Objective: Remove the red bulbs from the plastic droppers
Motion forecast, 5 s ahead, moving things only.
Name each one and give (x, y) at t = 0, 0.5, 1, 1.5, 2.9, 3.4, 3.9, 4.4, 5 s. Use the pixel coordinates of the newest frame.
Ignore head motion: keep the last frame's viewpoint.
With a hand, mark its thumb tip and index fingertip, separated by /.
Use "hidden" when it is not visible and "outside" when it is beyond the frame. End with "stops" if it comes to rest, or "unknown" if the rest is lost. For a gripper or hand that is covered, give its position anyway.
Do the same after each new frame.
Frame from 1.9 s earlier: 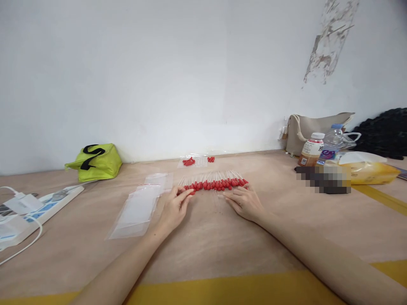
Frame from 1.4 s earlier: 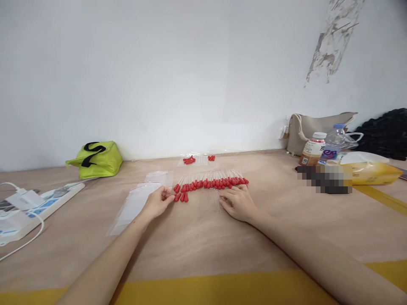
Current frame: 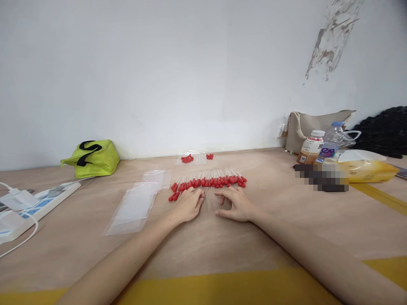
red rubber bulb: hidden (201, 181) (195, 189) (203, 201) (168, 193) (169, 197) hidden hidden hidden
clear dropper tube: hidden hidden (211, 186) (215, 201) (222, 190) (218, 200) hidden hidden hidden
left hand: (202, 198)/(203, 200) (205, 182)/(200, 183) (192, 192)/(193, 193) (199, 203)/(199, 202) (168, 194)/(166, 192) (178, 192)/(176, 191) (187, 184)/(187, 185) (170, 189)/(164, 191) (171, 179)/(167, 187)
right hand: (217, 214)/(214, 195) (218, 202)/(218, 192) (221, 198)/(223, 177) (216, 205)/(212, 199) (229, 193)/(227, 194) (217, 203)/(219, 197) (219, 200)/(222, 193) (220, 198)/(222, 192) (221, 197)/(223, 192)

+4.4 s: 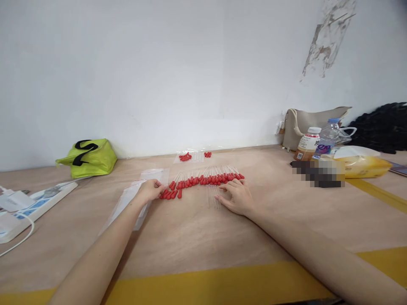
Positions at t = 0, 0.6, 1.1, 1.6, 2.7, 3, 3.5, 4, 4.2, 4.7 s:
red rubber bulb: hidden (168, 179) (203, 197) (205, 196) (167, 180) (164, 184) (161, 192) hidden hidden hidden
clear dropper tube: hidden (174, 170) (217, 197) (215, 196) (225, 183) (223, 189) (218, 195) hidden hidden hidden
left hand: (168, 187)/(162, 190) (169, 178)/(164, 185) (201, 196)/(199, 196) (206, 200)/(207, 192) (168, 182)/(170, 180) (166, 186)/(163, 184) (169, 187)/(165, 191) (174, 177)/(168, 185) (177, 181)/(169, 186) (177, 172)/(175, 174)
right hand: (217, 196)/(220, 190) (218, 194)/(221, 189) (217, 200)/(214, 186) (216, 198)/(211, 194) (230, 185)/(226, 183) (227, 189)/(225, 190) (216, 200)/(218, 193) (225, 185)/(222, 183) (227, 185)/(221, 183) (226, 184)/(224, 178)

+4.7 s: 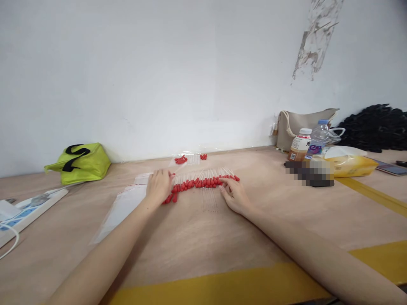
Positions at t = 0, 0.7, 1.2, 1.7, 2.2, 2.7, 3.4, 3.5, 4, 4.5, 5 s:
red rubber bulb: (172, 175) (204, 200) (190, 198) (159, 184) (156, 193) hidden hidden hidden hidden hidden hidden
clear dropper tube: (180, 169) (213, 200) (219, 193) (219, 194) hidden hidden hidden hidden hidden hidden hidden
red rubber bulb: hidden hidden hidden hidden hidden hidden (175, 177) (180, 188) (202, 201) (203, 205) (196, 202)
clear dropper tube: hidden hidden hidden hidden hidden hidden (175, 166) (190, 180) (214, 200) stops
left hand: (172, 176)/(170, 178) (205, 203)/(205, 198) (190, 198)/(194, 199) (160, 185)/(157, 182) (165, 192)/(161, 193) (166, 187)/(162, 190) (177, 181)/(174, 184) (186, 188)/(185, 189) (199, 204)/(200, 195) (200, 205)/(202, 209) (193, 204)/(196, 207)
right hand: (221, 187)/(219, 181) (213, 200)/(211, 199) (221, 192)/(219, 193) (221, 193)/(219, 194) (209, 206)/(214, 198) (219, 191)/(217, 193) (220, 189)/(218, 183) (218, 192)/(221, 174) (214, 201)/(212, 199) (214, 204)/(215, 206) (218, 200)/(220, 204)

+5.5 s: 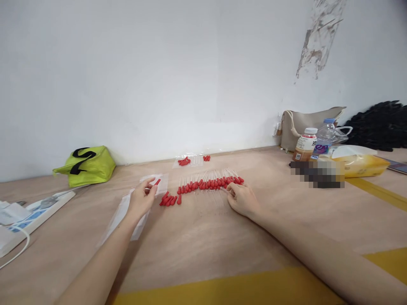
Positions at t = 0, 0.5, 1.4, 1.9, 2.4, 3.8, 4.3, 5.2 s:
red rubber bulb: (157, 182) (159, 196) (159, 197) (159, 197) (159, 197) hidden hidden hidden
clear dropper tube: (225, 191) (221, 199) hidden hidden hidden hidden hidden hidden
red rubber bulb: hidden hidden hidden (202, 181) (199, 197) (170, 183) (158, 189) hidden
clear dropper tube: hidden hidden hidden hidden (211, 190) (223, 184) (222, 197) hidden
left hand: (156, 185)/(156, 179) (158, 192)/(158, 198) (208, 188)/(205, 183) (208, 183)/(205, 184) (195, 201)/(196, 199) (168, 187)/(172, 183) (159, 190)/(155, 188) (185, 189)/(179, 189)
right hand: (231, 193)/(227, 192) (218, 203)/(221, 198) (229, 189)/(224, 189) (229, 190)/(225, 189) (218, 201)/(215, 185) (227, 185)/(222, 183) (220, 198)/(220, 196) (222, 191)/(221, 192)

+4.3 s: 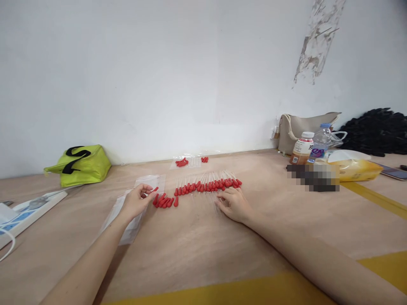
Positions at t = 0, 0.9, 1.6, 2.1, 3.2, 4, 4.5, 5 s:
red rubber bulb: hidden hidden (188, 194) (197, 200) (198, 208) (157, 191) (156, 198) hidden
clear dropper tube: hidden hidden (202, 185) (211, 197) (207, 207) (217, 200) hidden hidden
left hand: (156, 192)/(151, 190) (182, 191)/(177, 190) (186, 196)/(186, 195) (194, 203)/(194, 201) (188, 203)/(192, 208) (159, 193)/(154, 189) (160, 189)/(159, 190) (189, 183)/(183, 189)
right hand: (218, 200)/(218, 199) (220, 194)/(219, 194) (224, 186)/(224, 194) (220, 195)/(216, 187) (215, 207)/(214, 208) (216, 198)/(214, 200) (208, 215)/(210, 202) (226, 194)/(223, 193)

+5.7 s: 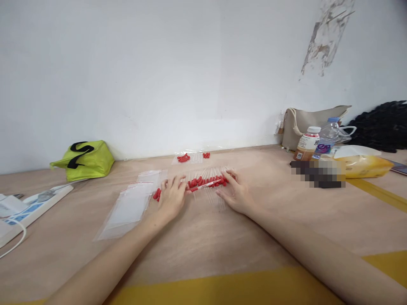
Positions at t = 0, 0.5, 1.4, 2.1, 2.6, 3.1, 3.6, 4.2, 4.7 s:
red rubber bulb: (192, 189) (199, 200) (198, 208) (159, 184) (158, 191) hidden hidden hidden hidden
clear dropper tube: (208, 184) (210, 201) (208, 207) (219, 193) (216, 201) hidden hidden hidden hidden
dropper with red bulb: hidden hidden hidden hidden hidden hidden (202, 178) (206, 190) (205, 202)
left hand: (188, 189)/(187, 190) (199, 205)/(199, 197) (196, 206)/(195, 211) (159, 186)/(156, 183) (161, 187)/(158, 187) (159, 186)/(158, 186) (209, 180)/(205, 183) (196, 195)/(196, 194) (196, 204)/(197, 202)
right hand: (219, 191)/(222, 173) (215, 200)/(213, 200) (217, 205)/(217, 207) (220, 191)/(220, 195) (210, 205)/(212, 196) (222, 189)/(223, 193) (227, 186)/(230, 193) (221, 191)/(223, 174) (214, 203)/(210, 199)

